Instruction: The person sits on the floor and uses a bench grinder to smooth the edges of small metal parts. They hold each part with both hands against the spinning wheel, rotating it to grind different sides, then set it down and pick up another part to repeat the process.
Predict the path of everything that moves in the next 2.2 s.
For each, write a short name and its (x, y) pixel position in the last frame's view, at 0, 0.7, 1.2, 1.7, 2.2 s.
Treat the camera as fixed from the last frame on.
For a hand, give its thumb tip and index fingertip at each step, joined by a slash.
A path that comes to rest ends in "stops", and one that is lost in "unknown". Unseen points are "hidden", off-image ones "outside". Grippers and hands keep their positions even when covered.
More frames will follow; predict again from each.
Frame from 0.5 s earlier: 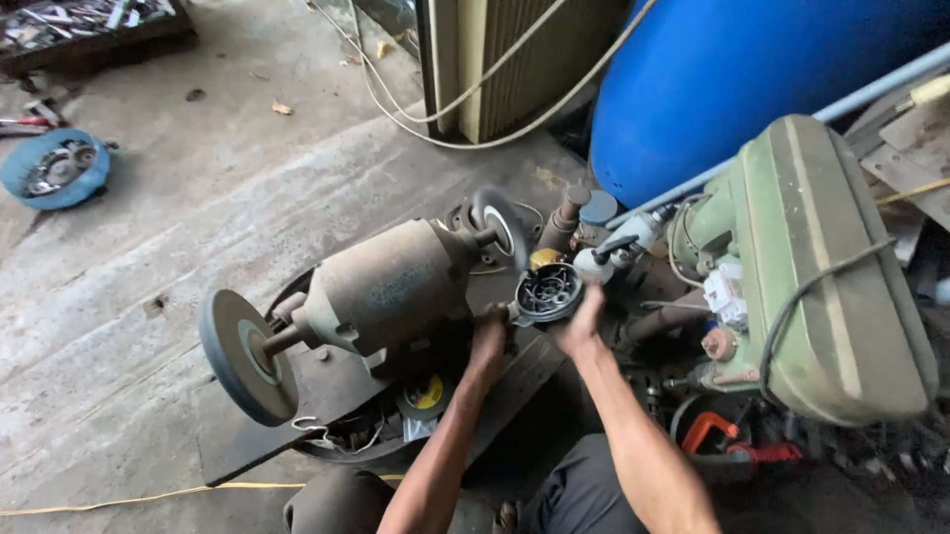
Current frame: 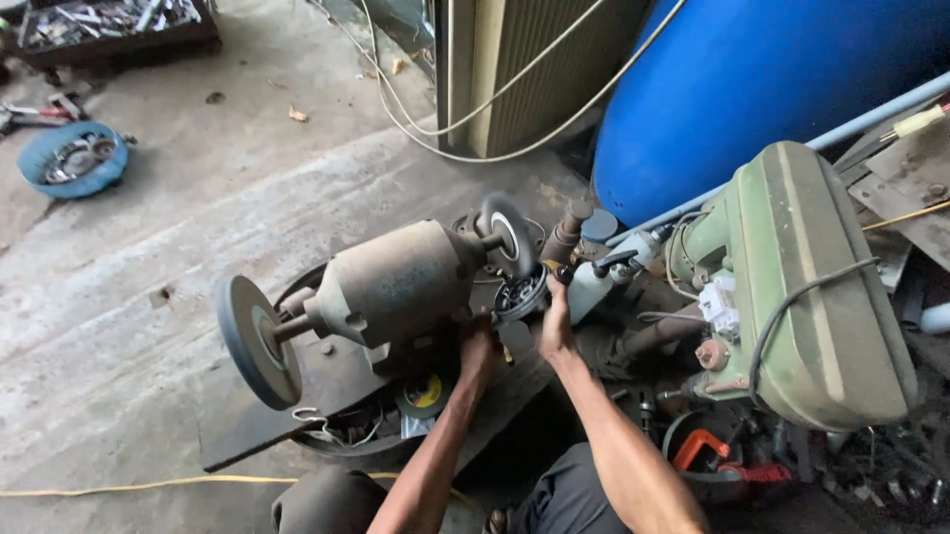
round metal housing with dark interior: (521, 292) (513, 297) (547, 307) (528, 284) (540, 296)
left hand: (487, 311)/(494, 324) (490, 327)/(502, 342) (514, 304)/(519, 304) (541, 291)/(525, 273) (566, 309)/(530, 282)
right hand: (550, 267)/(533, 261) (510, 309)/(507, 301) (570, 289)/(551, 304) (549, 270)/(542, 278) (555, 327)/(559, 305)

